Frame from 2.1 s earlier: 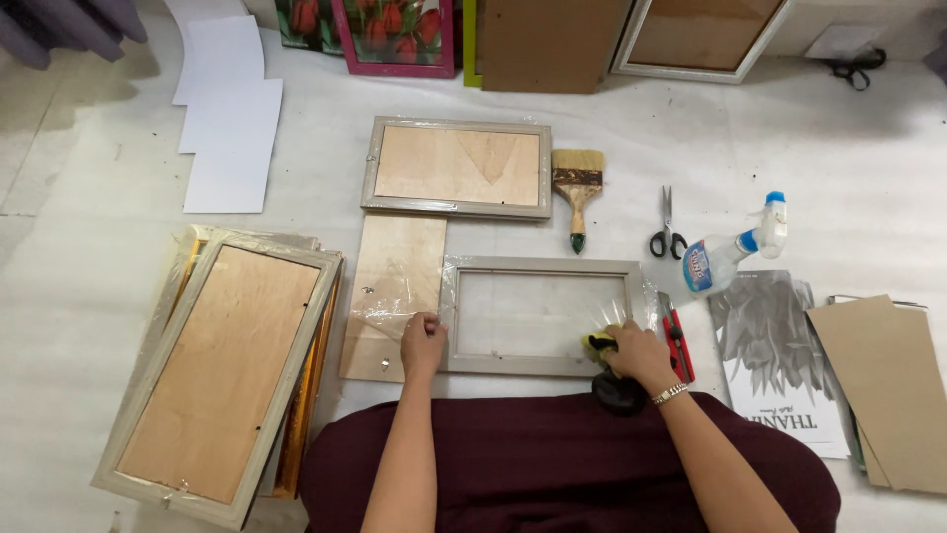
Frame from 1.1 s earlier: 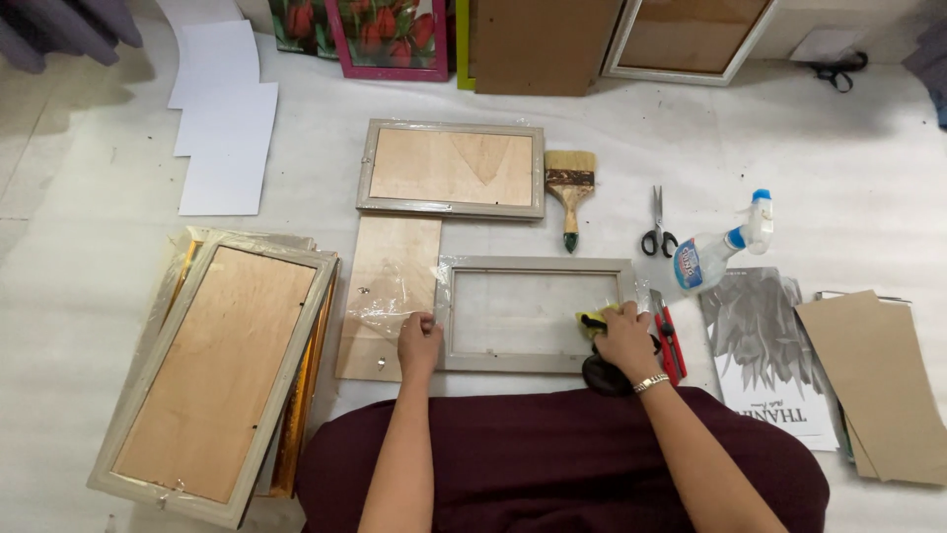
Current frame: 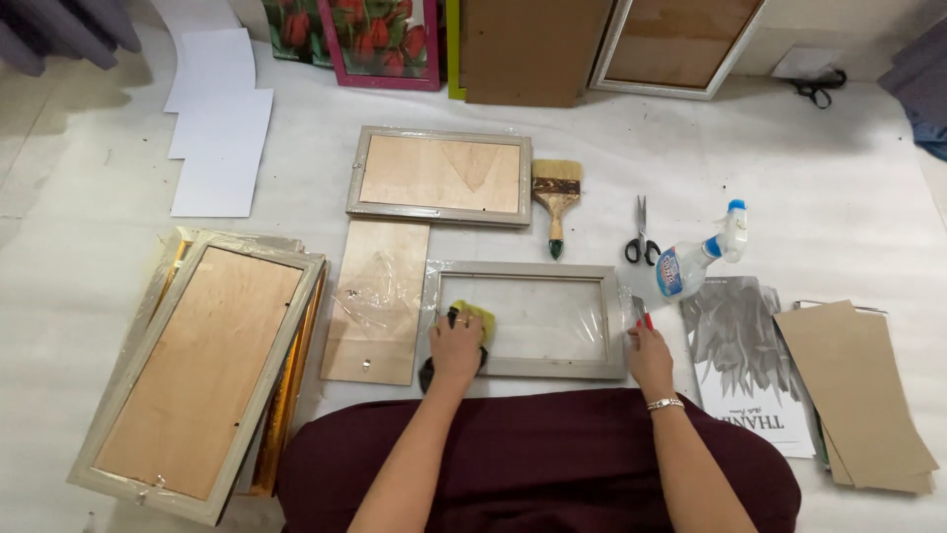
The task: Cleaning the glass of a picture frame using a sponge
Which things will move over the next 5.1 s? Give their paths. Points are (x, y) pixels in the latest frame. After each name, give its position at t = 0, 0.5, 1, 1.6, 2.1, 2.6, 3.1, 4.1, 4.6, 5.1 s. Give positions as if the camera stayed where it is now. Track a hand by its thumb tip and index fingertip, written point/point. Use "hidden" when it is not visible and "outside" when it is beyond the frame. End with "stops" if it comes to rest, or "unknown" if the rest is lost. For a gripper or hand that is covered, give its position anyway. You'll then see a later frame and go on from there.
yellow and black cleaning sponge cloth: (465, 329) (519, 334) (560, 333) (525, 323) (540, 324) (498, 314) (562, 316) (588, 315) (453, 296) (517, 292)
left hand: (475, 347)/(474, 321) (532, 354)/(530, 324) (560, 361)/(565, 333) (529, 347)/(533, 326) (539, 351)/(545, 327) (508, 339)/(510, 322) (566, 345)/(569, 322) (594, 336)/(605, 315) (470, 319)/(458, 289) (533, 313)/(529, 286)

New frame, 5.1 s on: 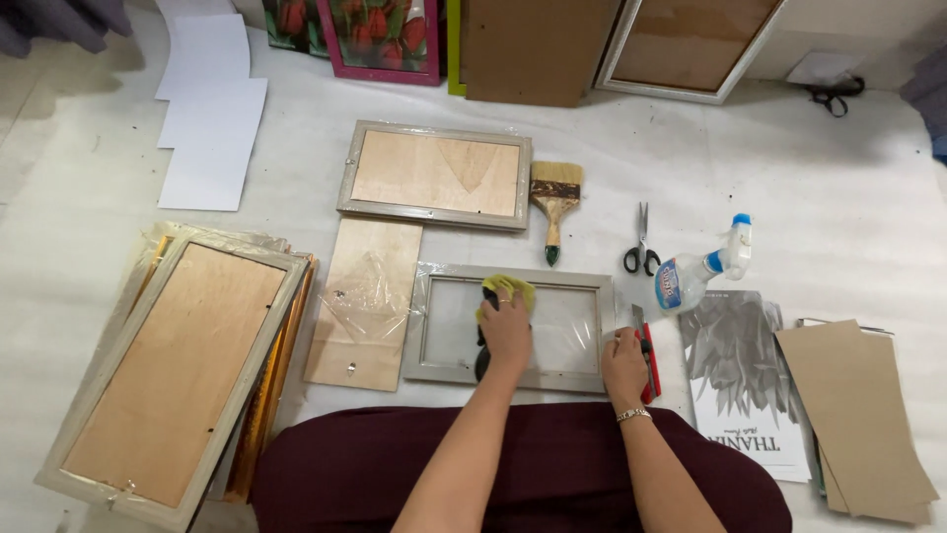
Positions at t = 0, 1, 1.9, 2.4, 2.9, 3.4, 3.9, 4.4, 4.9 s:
yellow and black cleaning sponge cloth: (505, 301) (439, 299) (580, 319) (576, 345) (558, 331) (519, 297) (498, 358) (492, 299) (460, 331)
left hand: (520, 322)/(517, 294) (450, 321)/(445, 297) (577, 346)/(589, 323) (560, 363)/(572, 352) (541, 359)/(558, 336) (509, 321)/(522, 304) (482, 372)/(498, 365) (483, 321)/(495, 303) (441, 353)/(465, 334)

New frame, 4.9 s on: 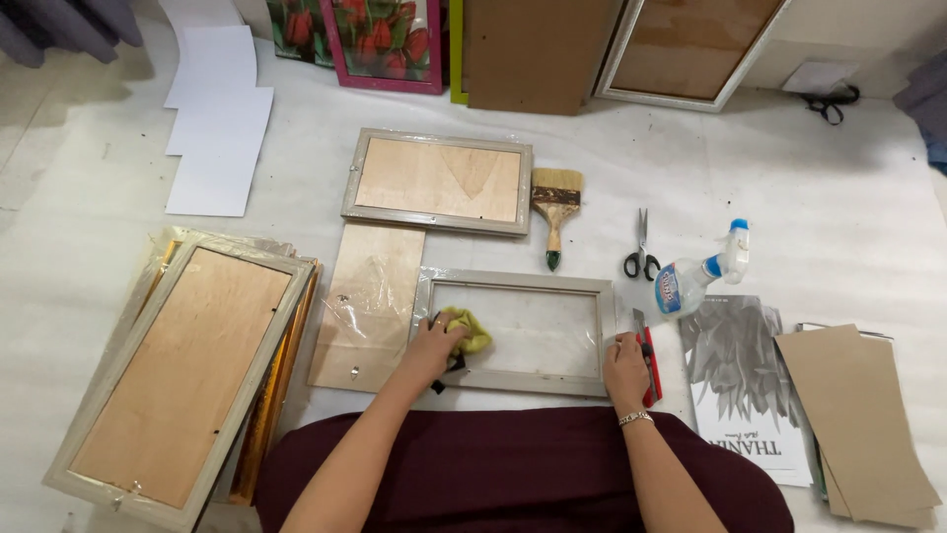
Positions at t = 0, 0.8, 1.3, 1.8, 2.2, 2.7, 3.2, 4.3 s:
yellow and black cleaning sponge cloth: (460, 336) (447, 357) (455, 306) (474, 335) (507, 321) (528, 314) (537, 355) (566, 314)
left hand: (441, 358)/(465, 339) (448, 384)/(450, 356) (461, 328)/(457, 300) (472, 355)/(482, 332) (521, 347)/(521, 321) (526, 329)/(541, 314) (544, 374)/(553, 359) (578, 325)/(578, 313)

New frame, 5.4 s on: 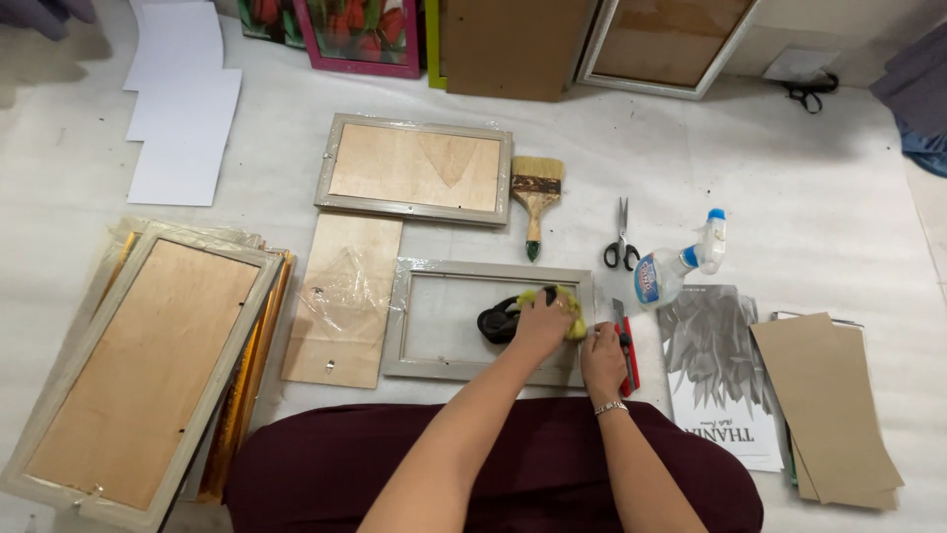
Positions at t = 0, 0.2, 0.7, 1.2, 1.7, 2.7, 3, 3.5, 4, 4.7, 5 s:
yellow and black cleaning sponge cloth: (543, 312) (538, 351) (504, 295) (480, 319) (453, 330) (428, 351) (441, 299) (463, 353) (486, 290) (525, 298) (547, 349)
left hand: (558, 327)/(566, 320) (549, 371)/(559, 362) (506, 307)/(524, 291) (468, 341)/(488, 319) (447, 350)/(464, 329) (426, 370)/(430, 347) (447, 307)/(445, 292) (459, 376)/(468, 352) (488, 307)/(496, 285) (532, 314)/(539, 292) (544, 365)/(559, 349)

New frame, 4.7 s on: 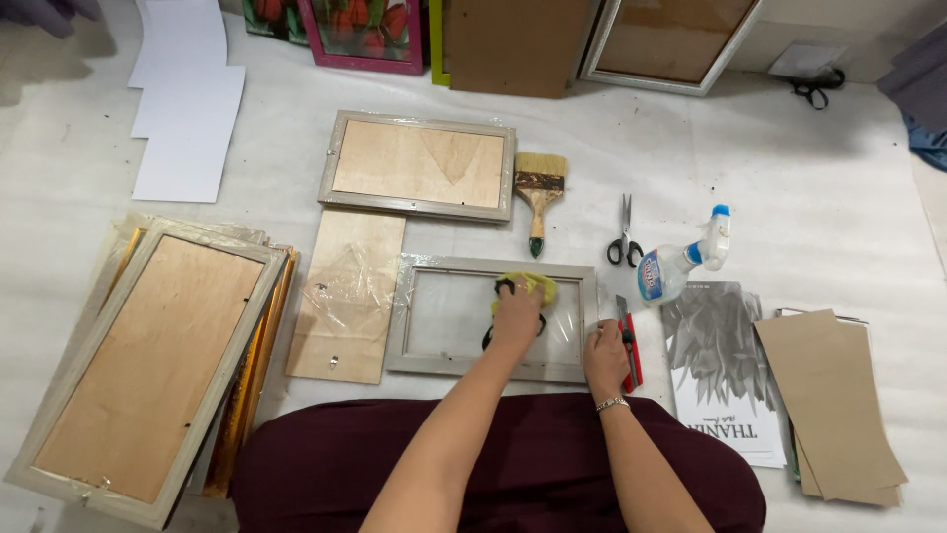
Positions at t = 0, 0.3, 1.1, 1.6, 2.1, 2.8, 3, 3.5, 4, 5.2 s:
yellow and black cleaning sponge cloth: (524, 295) (545, 346) (490, 295) (486, 294) (527, 310) (555, 332) (546, 333) (441, 331) (561, 350) (561, 342)
left hand: (530, 311)/(537, 289) (542, 362)/(557, 346) (492, 316)/(500, 290) (495, 306)/(496, 285) (530, 326)/(536, 305) (569, 344)/(575, 325) (547, 347)/(555, 330) (441, 337)/(440, 328) (564, 346)/(564, 345) (567, 348)/(566, 339)

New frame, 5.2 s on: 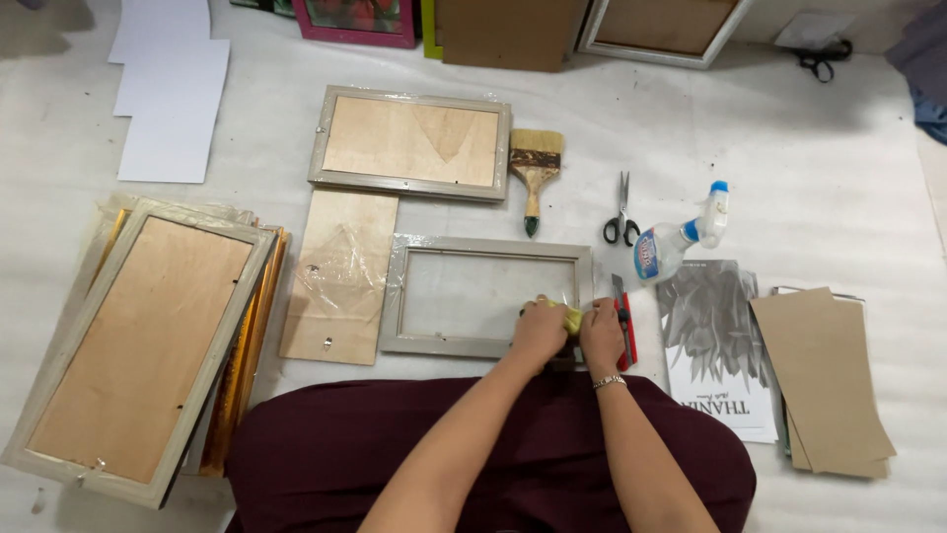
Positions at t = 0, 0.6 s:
yellow and black cleaning sponge cloth: (556, 321) (579, 293)
left hand: (562, 327)/(562, 318) (562, 308)/(541, 272)
right hand: (593, 313)/(595, 306) (570, 308)/(594, 275)

